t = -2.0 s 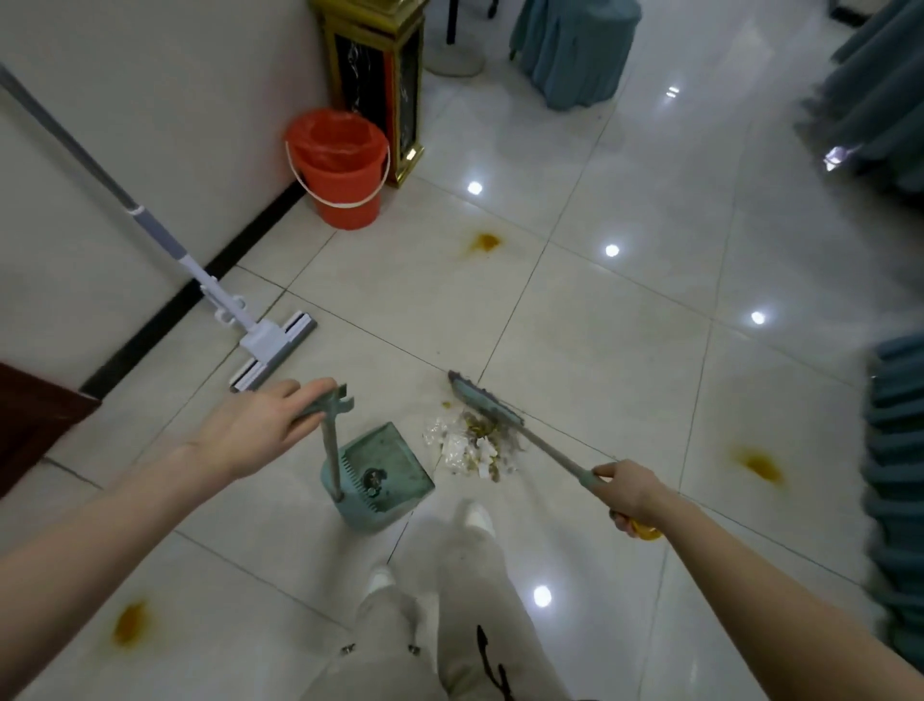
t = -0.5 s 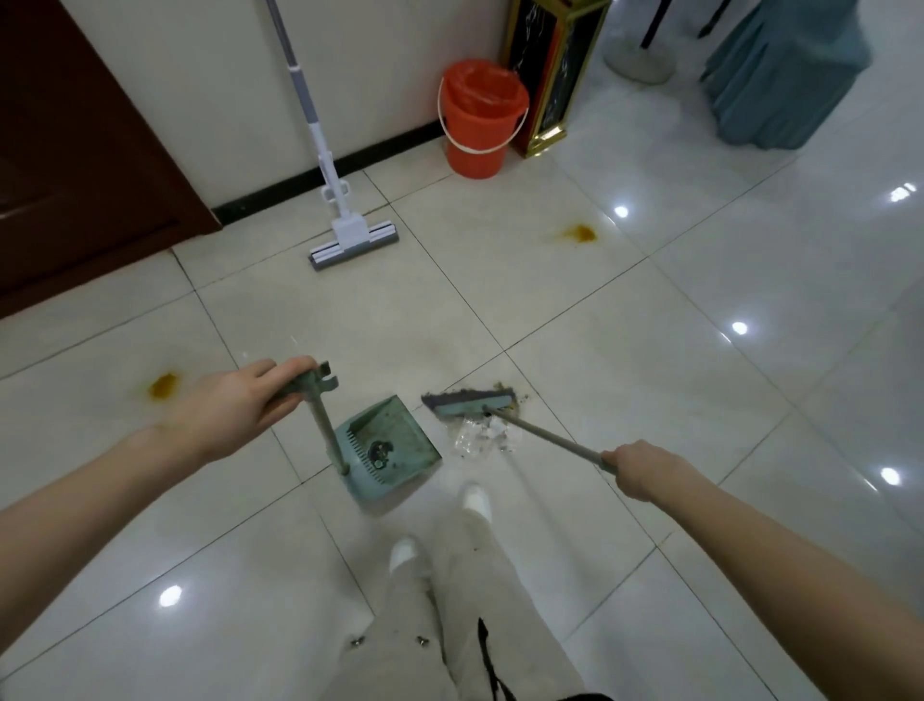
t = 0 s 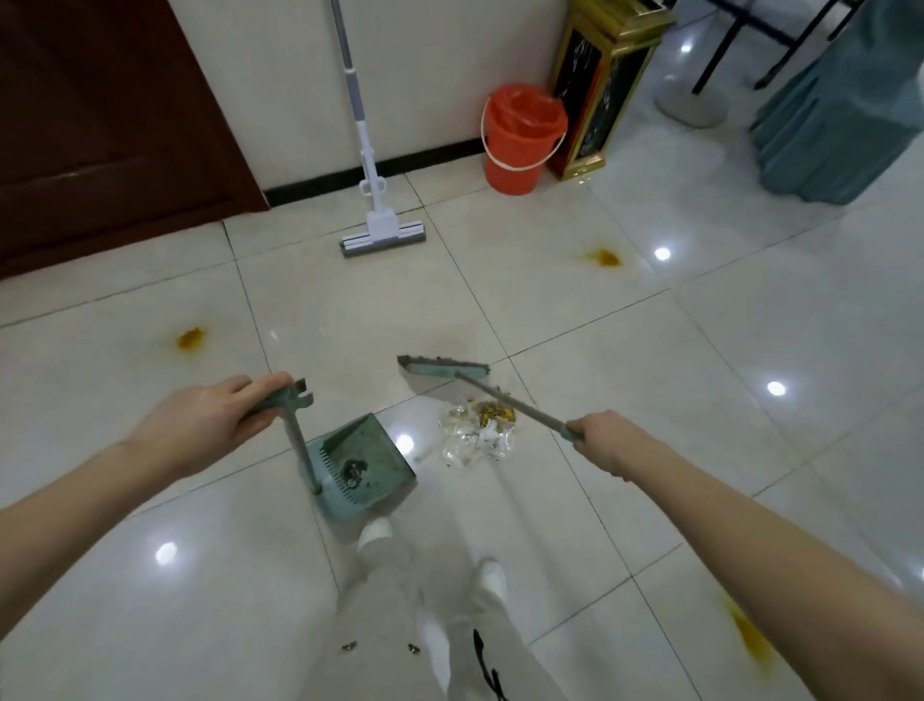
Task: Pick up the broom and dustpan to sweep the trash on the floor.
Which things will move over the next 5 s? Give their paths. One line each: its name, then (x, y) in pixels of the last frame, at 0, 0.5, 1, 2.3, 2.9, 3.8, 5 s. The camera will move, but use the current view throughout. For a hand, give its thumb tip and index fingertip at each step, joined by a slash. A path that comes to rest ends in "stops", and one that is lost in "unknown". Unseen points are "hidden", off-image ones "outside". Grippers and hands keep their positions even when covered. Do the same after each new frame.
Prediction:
green broom with long handle: (494, 392) (441, 463) (409, 542) (587, 614) (635, 582) (635, 438) (556, 479)
green dustpan with upright handle: (355, 465) (379, 579) outside (432, 662) (463, 637) (522, 493) (491, 498)
pile of paper, plastic and food scraps: (479, 429) (479, 429) (479, 429) (479, 429) (479, 429) (479, 429) (494, 457)
left hand: (269, 419)/(283, 378) (245, 578)/(247, 521) outside/(174, 695) (351, 617)/(360, 570) (422, 579)/(418, 537) (469, 463)/(457, 437) (462, 472)/(454, 445)
right hand: (588, 434)/(575, 438) (526, 481)/(520, 482) (518, 536)/(500, 534) outside/(697, 695) (791, 674)/(767, 645) (678, 478)/(680, 490) (644, 551)/(624, 538)

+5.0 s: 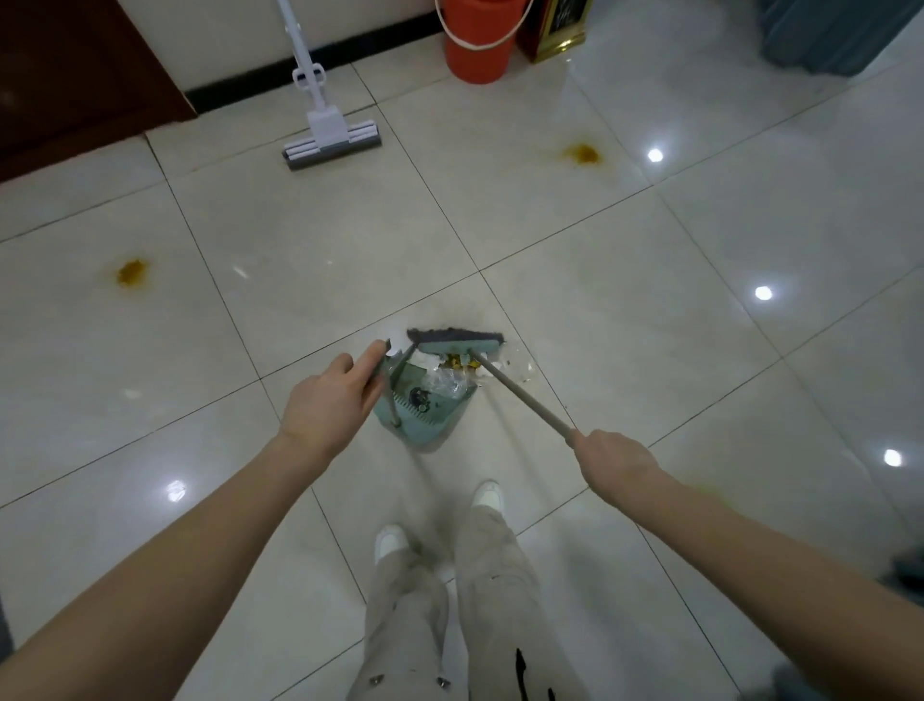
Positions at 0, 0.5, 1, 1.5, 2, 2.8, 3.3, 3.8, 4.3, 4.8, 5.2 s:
green broom with long handle: (505, 382) (538, 391) (631, 403) (609, 460) (519, 475) (535, 406) (520, 433) (519, 482) (508, 452) (499, 495) (523, 519)
green dustpan with upright handle: (422, 402) (418, 421) (426, 442) (443, 441) (443, 461) (419, 478) (420, 474) (408, 490) (383, 503) (371, 515) (352, 548)
pile of paper, plastic and food scraps: (453, 369) (451, 394) (467, 405) (467, 405) (453, 438) (425, 446) (427, 446) (417, 473) (395, 479) (383, 495) (369, 525)
left hand: (384, 375)/(378, 349) (378, 392)/(379, 360) (388, 418)/(393, 385) (403, 415)/(407, 387) (408, 430)/(410, 397) (365, 474)/(359, 442) (368, 462)/(361, 433) (356, 479)/(351, 447) (335, 508)/(334, 472) (326, 507)/(328, 470) (304, 554)/(308, 514)
right hand: (595, 445)/(576, 435) (644, 450)/(637, 439) (707, 476)/(711, 494) (668, 525)/(660, 534) (608, 544)/(591, 534) (602, 466)/(602, 466) (583, 497)/(577, 511) (639, 544)/(636, 538) (590, 527)/(588, 530) (622, 574)/(621, 557) (611, 616)/(610, 613)

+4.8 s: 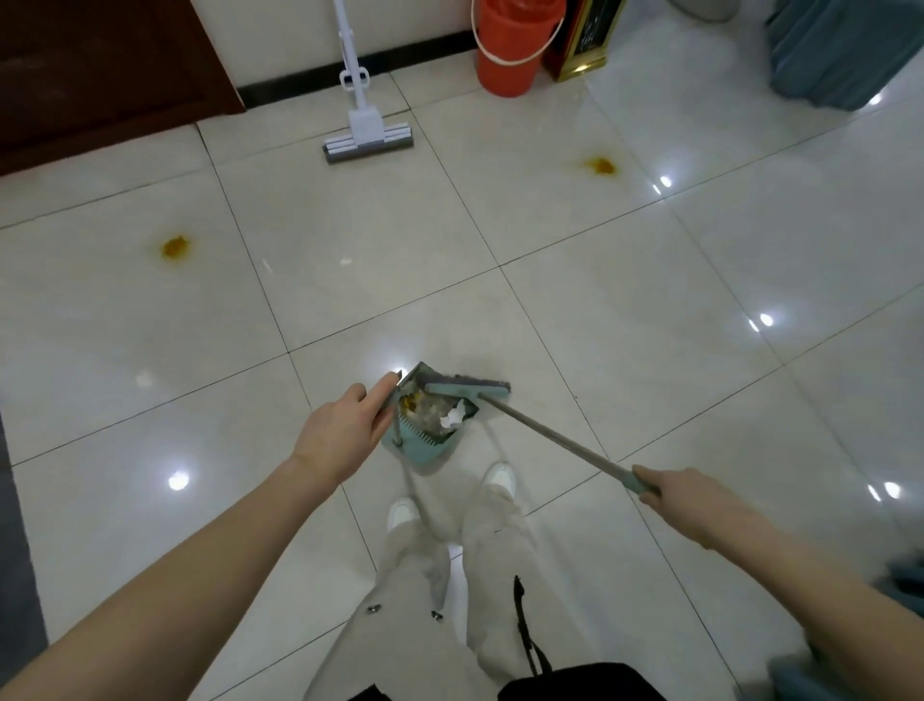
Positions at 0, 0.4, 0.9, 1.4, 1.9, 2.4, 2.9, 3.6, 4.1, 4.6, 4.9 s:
green broom with long handle: (531, 423) (552, 445) (527, 468) (505, 435) (501, 464) (480, 409) (474, 467) (556, 492) (545, 525) (503, 492) (472, 559)
green dustpan with upright handle: (427, 418) (411, 442) (400, 457) (389, 458) (376, 469) (358, 470) (356, 479) (410, 515) (424, 547) (392, 569) (362, 568)
pile of paper, plastic and food scraps: (432, 413) (419, 435) (409, 446) (400, 449) (389, 457) (373, 457) (371, 466) (417, 496) (427, 519) (399, 537) (373, 546)
left hand: (391, 405)/(392, 378) (373, 439)/(374, 413) (364, 432)/(367, 403) (346, 452)/(349, 421) (333, 452)/(335, 423) (306, 466)/(307, 433) (315, 461)/(316, 432) (369, 502)/(371, 467) (371, 527)/(369, 492) (317, 561)/(310, 529) (314, 557)/(312, 520)
right hand: (641, 485)/(639, 477) (630, 523)/(629, 525) (642, 540)/(642, 529) (580, 496)/(576, 495) (618, 520)/(622, 513) (565, 465)/(556, 461) (612, 517)/(582, 501) (644, 573)/(654, 568) (680, 596)/(669, 570) (582, 548)/(578, 539) (594, 618)/(573, 599)

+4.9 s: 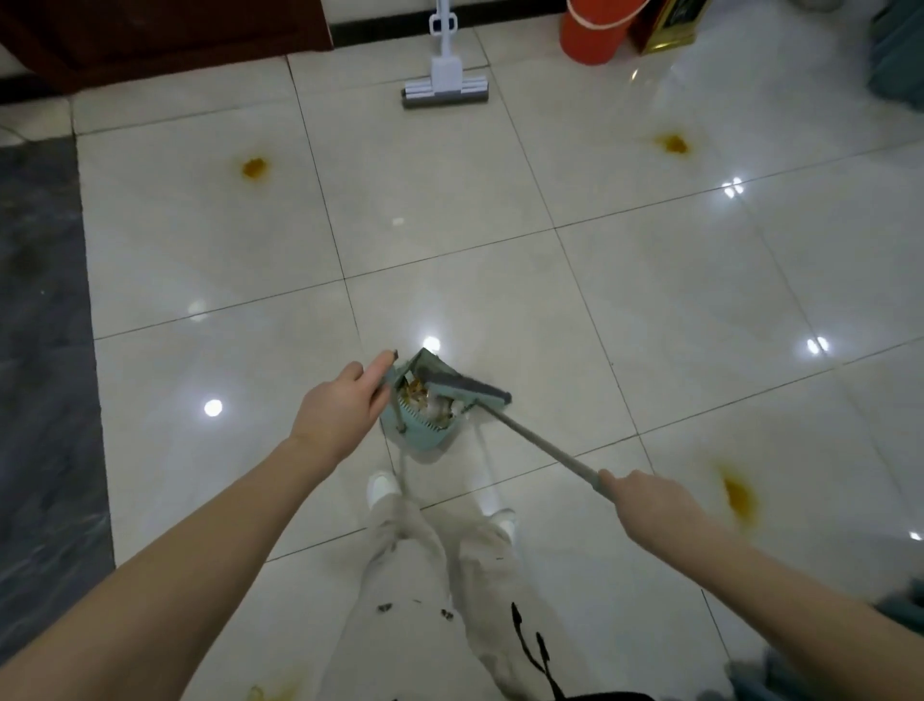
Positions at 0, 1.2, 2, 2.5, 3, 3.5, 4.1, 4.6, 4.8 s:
green broom with long handle: (517, 428) (510, 394) (429, 332) (476, 307) (448, 372) (460, 349) (438, 376) (443, 360) (428, 393)
green dustpan with upright handle: (424, 403) (330, 289) (316, 349) (331, 355) (334, 358) (325, 371) (314, 374) stops
pile of paper, plastic and food scraps: (429, 403) (339, 291) (324, 348) (339, 354) (341, 356) (333, 370) (322, 371) (320, 373) (316, 375)
left hand: (387, 384)/(387, 355) (277, 264)/(280, 234) (241, 321)/(246, 293) (280, 321)/(282, 295) (293, 333)/(296, 306) (282, 350)/(284, 320) (274, 361)/(276, 333) (270, 364)/(272, 340) (267, 360)/(268, 340)
right hand: (627, 486)/(608, 474) (590, 471)/(586, 472) (468, 379)/(475, 386) (539, 363)/(541, 367) (526, 422)/(524, 418) (533, 398)/(534, 401) (543, 413)/(544, 412) (511, 410)/(511, 407) (513, 442)/(509, 435)

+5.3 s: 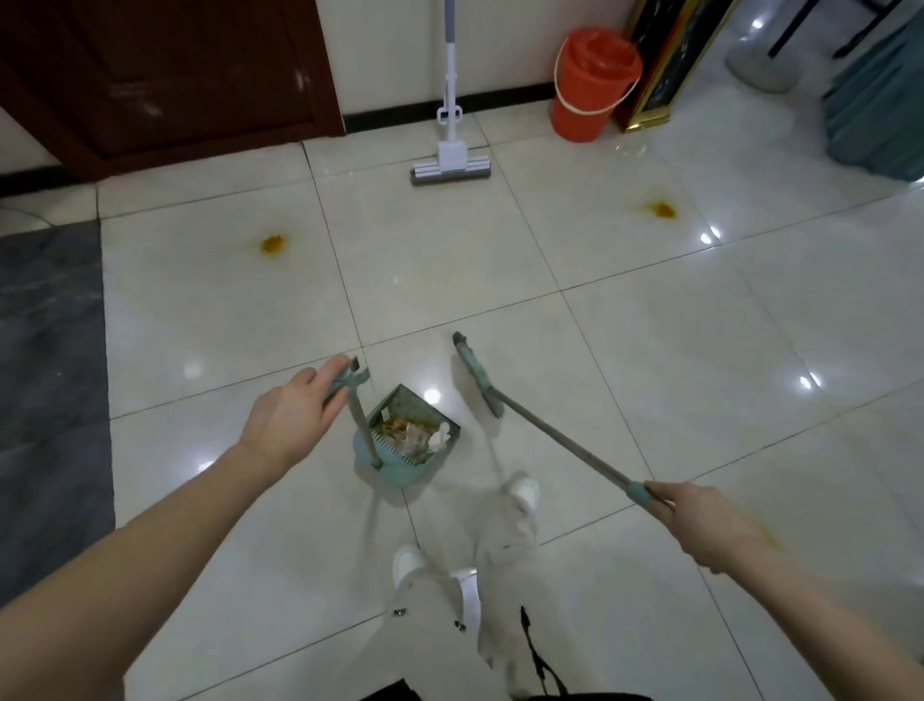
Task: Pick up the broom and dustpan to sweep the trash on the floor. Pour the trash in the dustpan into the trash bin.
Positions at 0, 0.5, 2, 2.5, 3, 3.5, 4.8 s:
green broom with long handle: (540, 423) (658, 273) outside outside outside outside outside
green dustpan with upright handle: (404, 437) (529, 253) outside outside outside outside outside
pile of paper, plastic and food scraps: (411, 435) (529, 259) outside outside outside outside outside
left hand: (344, 386)/(344, 360) (479, 197)/(474, 164) outside outside outside outside outside
right hand: (640, 488)/(638, 493) (773, 352)/(759, 330) outside outside outside outside outside

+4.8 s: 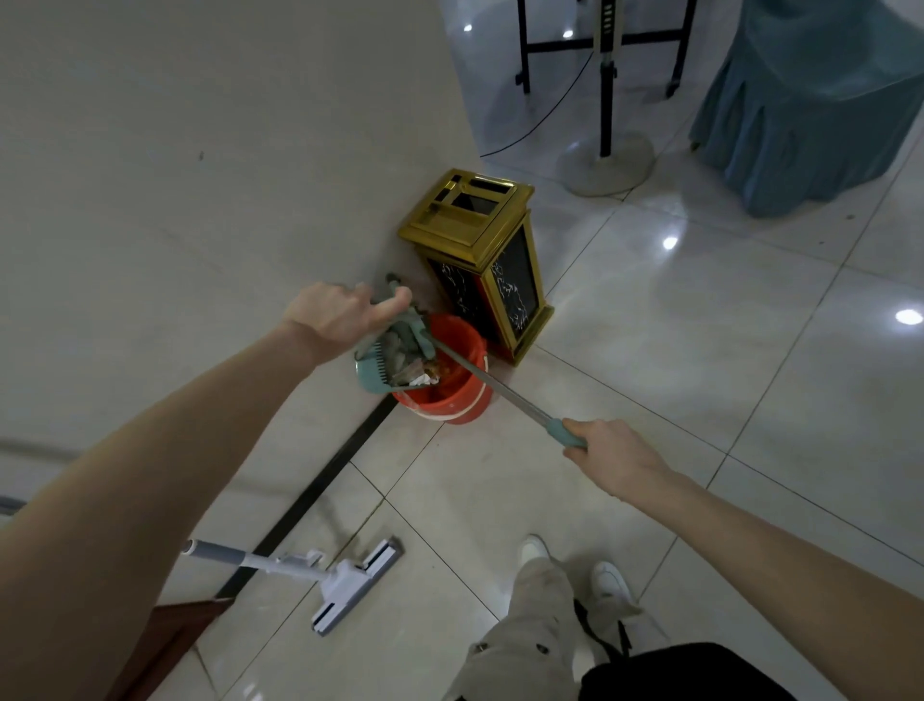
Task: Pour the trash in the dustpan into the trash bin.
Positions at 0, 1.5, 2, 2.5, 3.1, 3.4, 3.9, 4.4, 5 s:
green broom with long handle: (476, 371) (478, 369) (485, 362) (467, 368) (489, 365) (502, 374) (498, 374) (520, 385) (465, 381)
green dustpan with upright handle: (391, 358) (404, 334) (385, 340) (394, 332) (409, 334) (418, 331) (413, 344) (398, 353) (334, 399)
pile of paper, plastic and food scraps: (409, 364) (426, 351) (405, 352) (419, 350) (446, 353) (463, 364) (442, 364) stops
left hand: (374, 312)/(406, 283) (396, 278)/(419, 244) (374, 283)/(388, 252) (392, 273)/(415, 241) (415, 291)/(461, 268) (416, 283)/(466, 265) (409, 299)/(447, 272) (373, 307)/(400, 275) (252, 343)/(248, 301)
right hand: (567, 443)/(561, 422) (565, 451)/(553, 428) (580, 441)/(574, 413) (537, 449)/(535, 426) (586, 444)/(574, 420) (586, 449)/(577, 426) (591, 454)/(582, 434) (615, 457)/(604, 434) (588, 435)/(570, 409)

